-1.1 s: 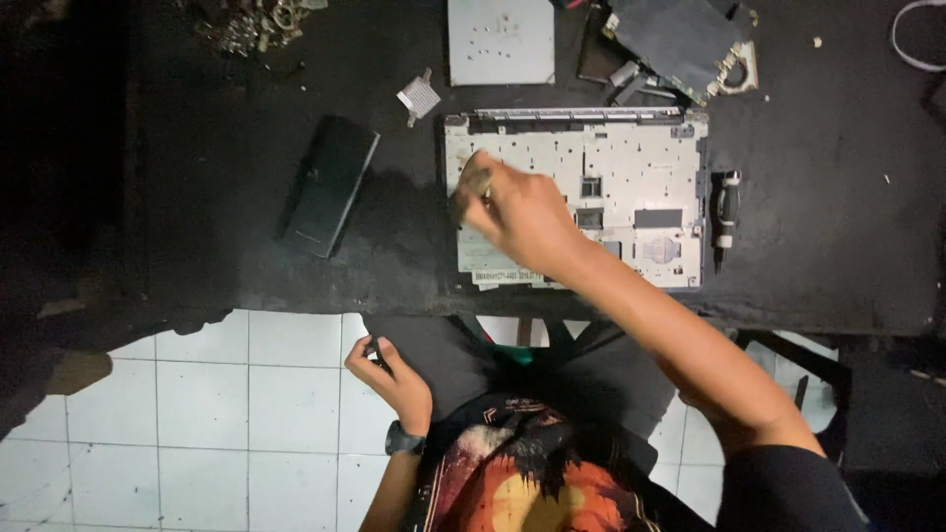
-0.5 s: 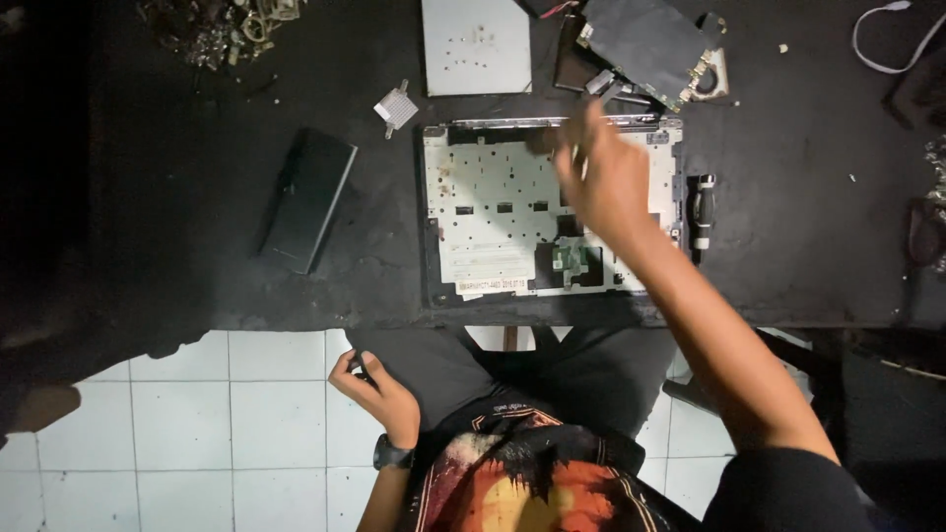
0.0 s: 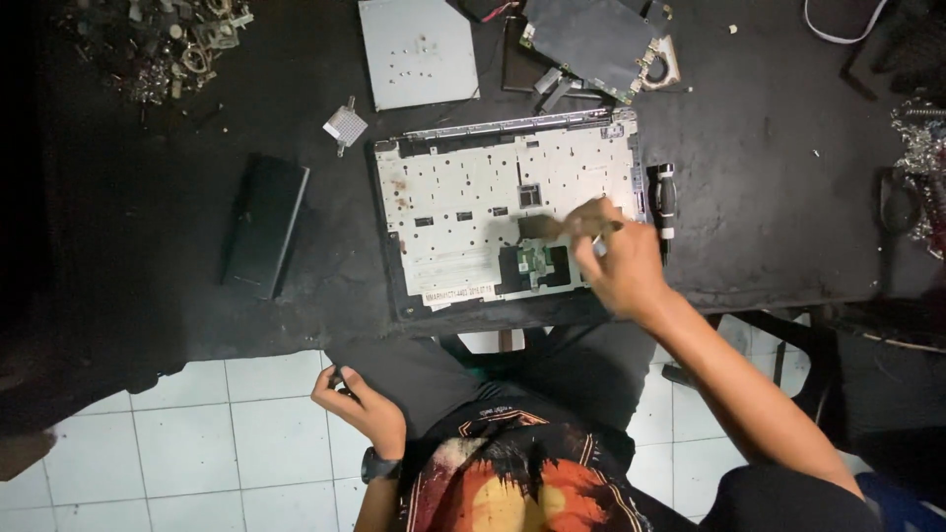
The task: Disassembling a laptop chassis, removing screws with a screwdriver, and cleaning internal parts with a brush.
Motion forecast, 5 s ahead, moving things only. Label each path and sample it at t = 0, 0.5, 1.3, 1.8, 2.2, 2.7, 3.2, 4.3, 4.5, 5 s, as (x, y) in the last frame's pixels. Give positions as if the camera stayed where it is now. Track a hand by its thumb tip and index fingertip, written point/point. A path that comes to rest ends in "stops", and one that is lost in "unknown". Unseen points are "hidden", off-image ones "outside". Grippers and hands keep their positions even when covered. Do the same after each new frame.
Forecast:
wooden-handled cleaning brush: (568, 226) (564, 192) (444, 216) (569, 197) (608, 236) (544, 236) (553, 227) (539, 279) (557, 274) (606, 276)
right hand: (590, 222)/(578, 222) (576, 189)/(575, 190) (439, 212)/(451, 219) (577, 187)/(571, 197) (615, 234)/(615, 235) (557, 235)/(553, 231) (556, 229)/(564, 230) (542, 274)/(538, 274) (559, 267)/(563, 273) (613, 268)/(610, 271)

